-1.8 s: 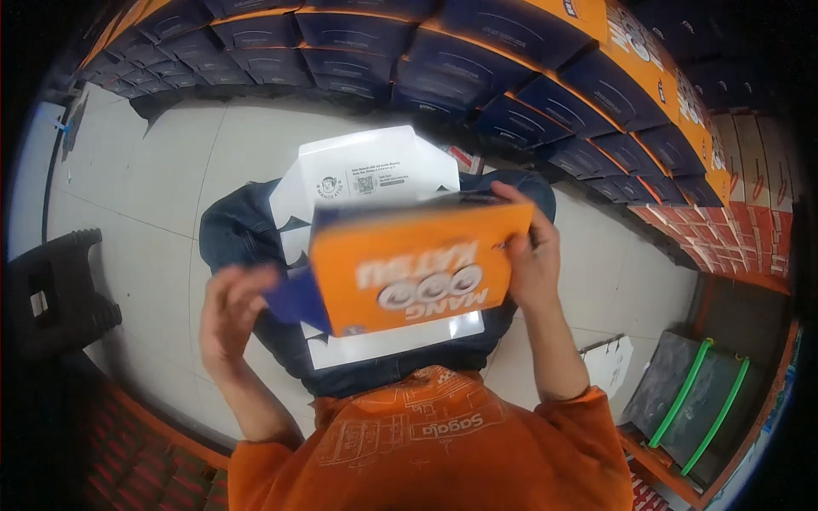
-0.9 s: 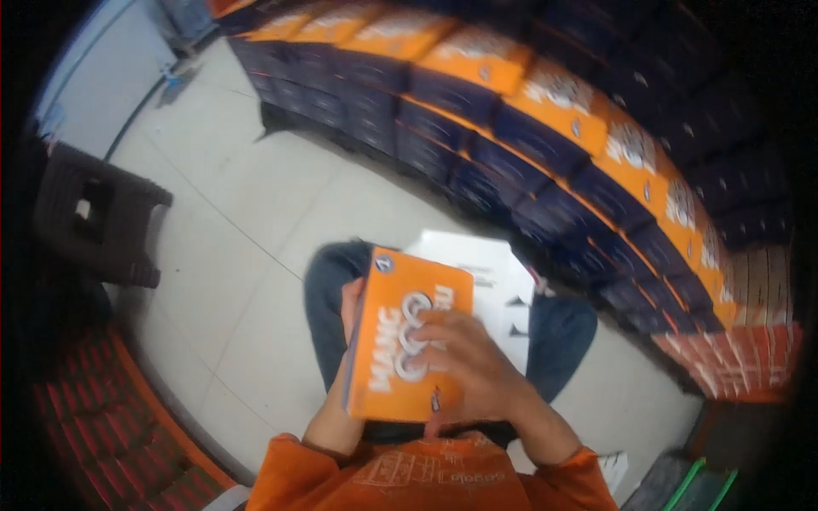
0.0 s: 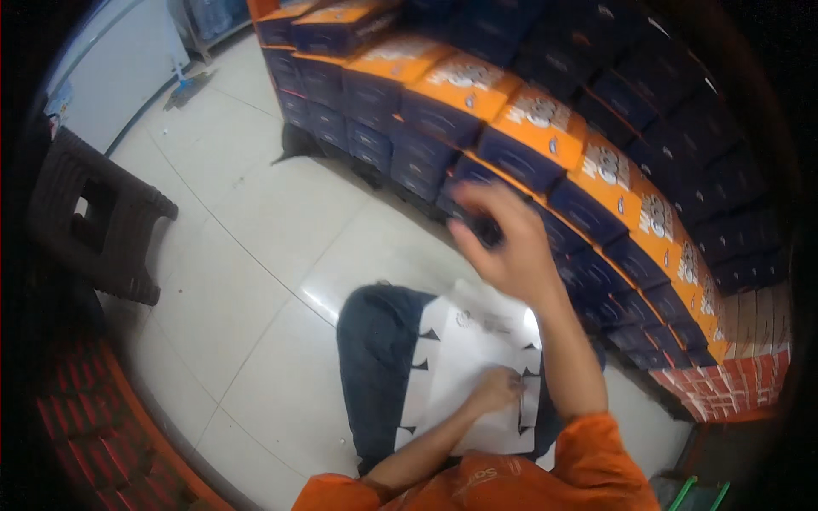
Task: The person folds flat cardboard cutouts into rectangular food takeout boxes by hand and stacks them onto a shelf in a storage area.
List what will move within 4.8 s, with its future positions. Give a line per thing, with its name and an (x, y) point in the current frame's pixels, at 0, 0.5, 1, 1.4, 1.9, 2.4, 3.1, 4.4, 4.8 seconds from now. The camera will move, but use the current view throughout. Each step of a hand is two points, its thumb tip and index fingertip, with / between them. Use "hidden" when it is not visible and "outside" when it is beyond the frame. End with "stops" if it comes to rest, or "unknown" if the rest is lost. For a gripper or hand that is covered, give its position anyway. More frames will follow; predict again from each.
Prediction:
orange and navy takeout box: (473, 377) (532, 376) (567, 365) (546, 412) (579, 383) (560, 398) (576, 373) (551, 384) (552, 380)
left hand: (522, 391)/(514, 384) (494, 384)/(494, 381) (548, 432)/(554, 402) (485, 428)/(476, 433) (451, 439)/(459, 423) (504, 430)/(508, 428) (504, 359)/(508, 345) (514, 388)/(518, 377) (516, 401)/(513, 374)
right hand: (462, 230)/(463, 199) (542, 443)/(553, 432) (552, 422)/(564, 413) (520, 437)/(529, 409) (572, 418)/(602, 358) (552, 413)/(565, 403) (521, 467)/(533, 427) (523, 397)/(530, 375) (538, 414)/(545, 369)

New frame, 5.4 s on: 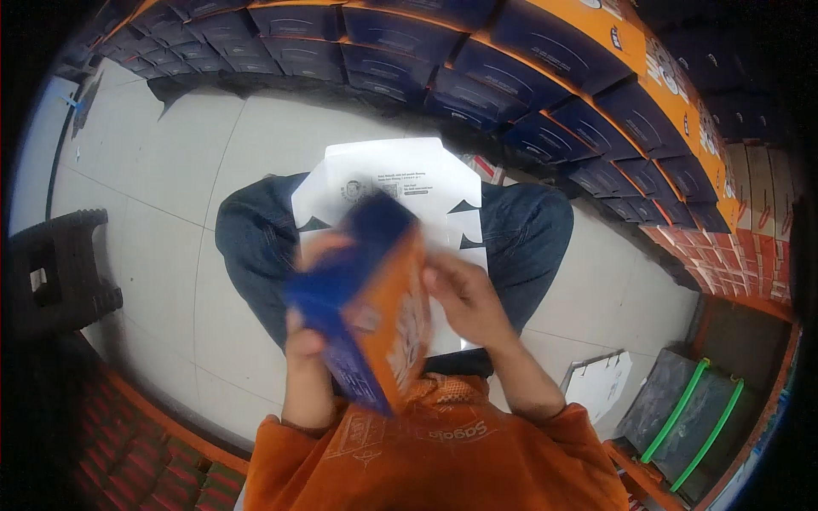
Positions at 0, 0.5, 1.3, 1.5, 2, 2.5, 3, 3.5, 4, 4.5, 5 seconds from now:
orange and navy takeout box: (364, 304) (392, 318) (396, 319) (402, 336) (435, 267) (440, 277) (435, 284) (432, 284) (195, 318) outside outside
left hand: (313, 333)/(352, 242) (384, 356)/(351, 217) (393, 361)/(346, 220) (394, 376)/(408, 258) (405, 307)/(384, 237) (404, 282)/(398, 262) (409, 279)/(385, 240) (388, 244)/(377, 210) (198, 158)/(240, 155) (140, 18)/(132, 41) (201, 74)/(193, 71)
right hand: (423, 271)/(413, 256) (420, 339)/(417, 272) (423, 355)/(424, 276) (471, 367)/(420, 296) (467, 288)/(482, 253) (472, 283)/(481, 279) (465, 305)/(469, 301) (486, 297)/(478, 270) (226, 359)/(187, 377) unknown

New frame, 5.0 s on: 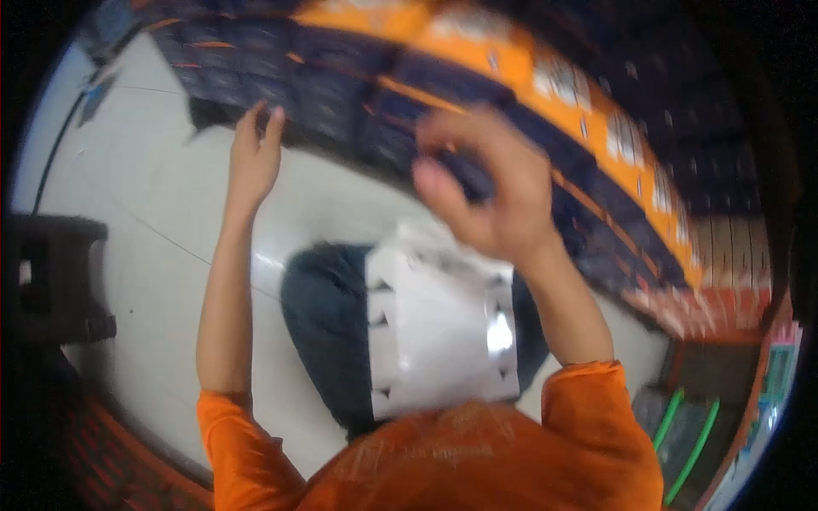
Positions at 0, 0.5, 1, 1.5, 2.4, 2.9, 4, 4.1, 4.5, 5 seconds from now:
orange and navy takeout box: (441, 326) (407, 393) (346, 347) (326, 320) (321, 286) (301, 274) (371, 279) (426, 277) (463, 298) (444, 308)
left hand: (280, 112)/(261, 104) (361, 359)/(360, 345) (330, 322)/(294, 306) (268, 345)/(242, 327) (321, 371)/(319, 347) (305, 320)/(265, 325) (387, 349)/(331, 344) (426, 350)/(376, 327) (497, 348)/(494, 337) (499, 353)/(494, 336)
right hand: (419, 176)/(427, 135) (478, 325)/(457, 322) (379, 346)/(350, 349) (362, 250)/(350, 236) (394, 269)/(378, 254) (346, 303)/(351, 262) (413, 338)/(439, 313) (456, 341)/(482, 322) (490, 367)/(494, 346) (520, 400)/(532, 382)

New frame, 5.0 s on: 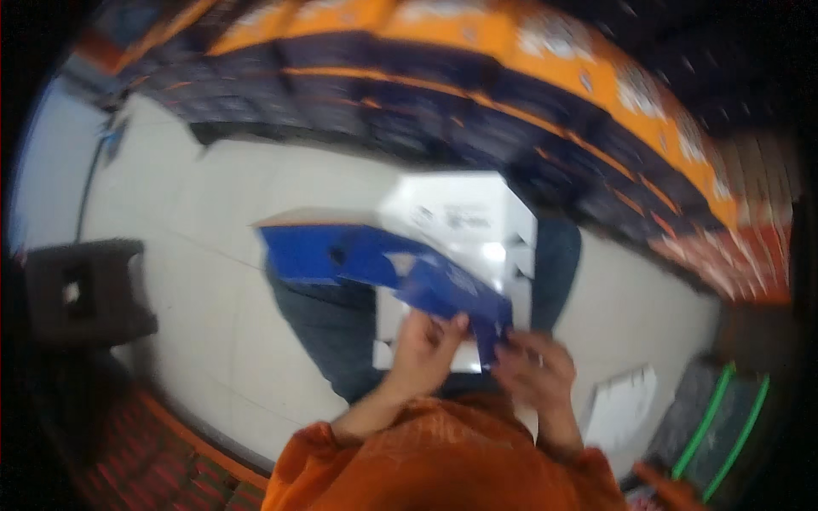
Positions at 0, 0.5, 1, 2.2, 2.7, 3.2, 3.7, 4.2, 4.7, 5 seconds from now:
orange and navy takeout box: (396, 268) (520, 236) (419, 316) (442, 284) (461, 297) (449, 282) (445, 291) (411, 301) (430, 316) (295, 308)
left hand: (454, 314)/(448, 295) (495, 354)/(499, 310) (407, 346)/(402, 346) (402, 289)/(413, 279) (456, 300)/(456, 275) (451, 298)/(443, 268) (435, 316)/(428, 285) (352, 349)/(373, 288) (417, 372)/(420, 270) (279, 252)/(330, 216)
right hand: (495, 371)/(503, 349) (474, 338)/(509, 324) (441, 374)/(433, 313) (450, 366)/(454, 334) (473, 310)/(474, 260) (463, 355)/(452, 284) (456, 342)/(441, 297) (468, 301)/(459, 280) (466, 367)/(438, 317) (372, 398)/(351, 348)

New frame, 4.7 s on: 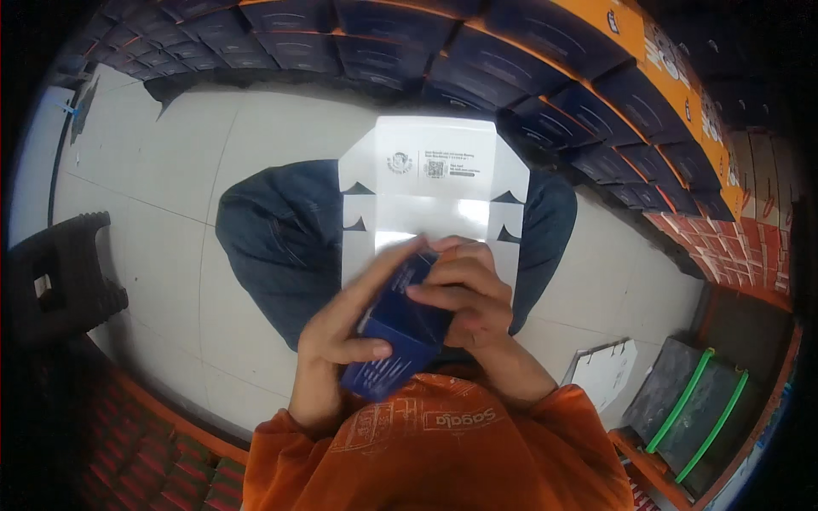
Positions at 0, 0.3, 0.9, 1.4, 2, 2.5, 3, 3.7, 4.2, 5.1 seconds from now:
orange and navy takeout box: (399, 326) (229, 297) hidden hidden hidden hidden hidden hidden hidden hidden
orange and navy takeout box: (432, 217) (432, 217) (411, 238) (457, 257) (497, 240) (498, 234) (456, 239) (414, 302) (397, 319) (429, 288)
white and navy cardboard box cutout: hidden hidden hidden hidden (496, 274) (513, 258) (450, 234) stops
left hand: (389, 356)/(395, 232) (232, 214)/(291, 169) (502, 251)/(471, 209) (463, 273)/(471, 281) (445, 244)/(462, 264) (474, 288)/(480, 254) (482, 328)/(482, 294) (391, 344)/(389, 356) (379, 354)/(370, 360) (425, 370)/(428, 358)
right hand: (446, 354)/(414, 289) (339, 384)/(312, 329) (256, 29)/outside (505, 287)/(541, 252) (529, 299)/(548, 289) (495, 366)/(520, 336) (507, 345)/(513, 337) (440, 333)/(431, 289) (425, 390)/(402, 309) (453, 370)/(446, 345)

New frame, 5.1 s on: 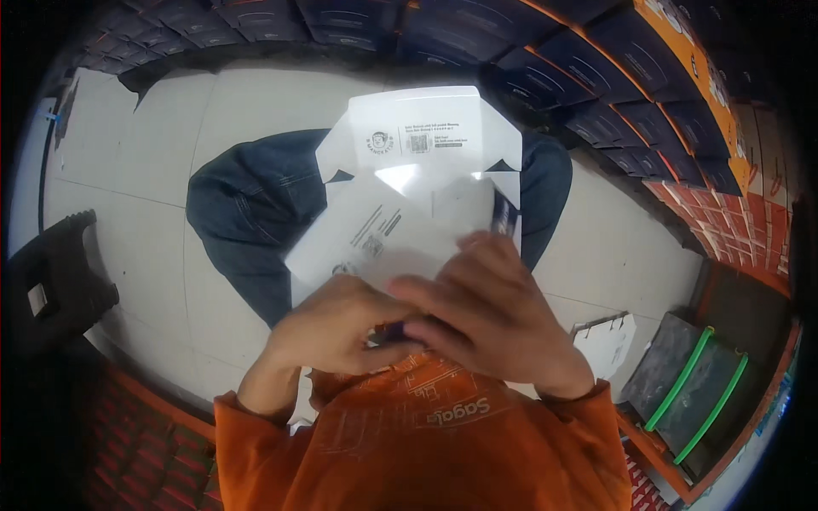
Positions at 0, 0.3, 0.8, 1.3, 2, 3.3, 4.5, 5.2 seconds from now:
orange and navy takeout box: (403, 255) (369, 230) (385, 251) (415, 242) (403, 263) (375, 309) hidden hidden
white and navy cardboard box cutout: (422, 160) (422, 160) (422, 160) (422, 160) (422, 160) (422, 160) (411, 200) (461, 205)
left hand: (405, 347)/(408, 333) (336, 244)/(350, 222) (366, 252)/(371, 232) (422, 226)/(427, 201) (417, 298)/(417, 257) (366, 330)/(404, 216) (484, 256)/(470, 229) (483, 268)/(485, 243)
right hand: (435, 346)/(425, 319) (401, 349)/(403, 312) (439, 294)/(438, 275) (476, 246)/(468, 203) (433, 304)/(401, 239) (443, 270)/(440, 235) (353, 27)/outside (495, 327)/(505, 307)

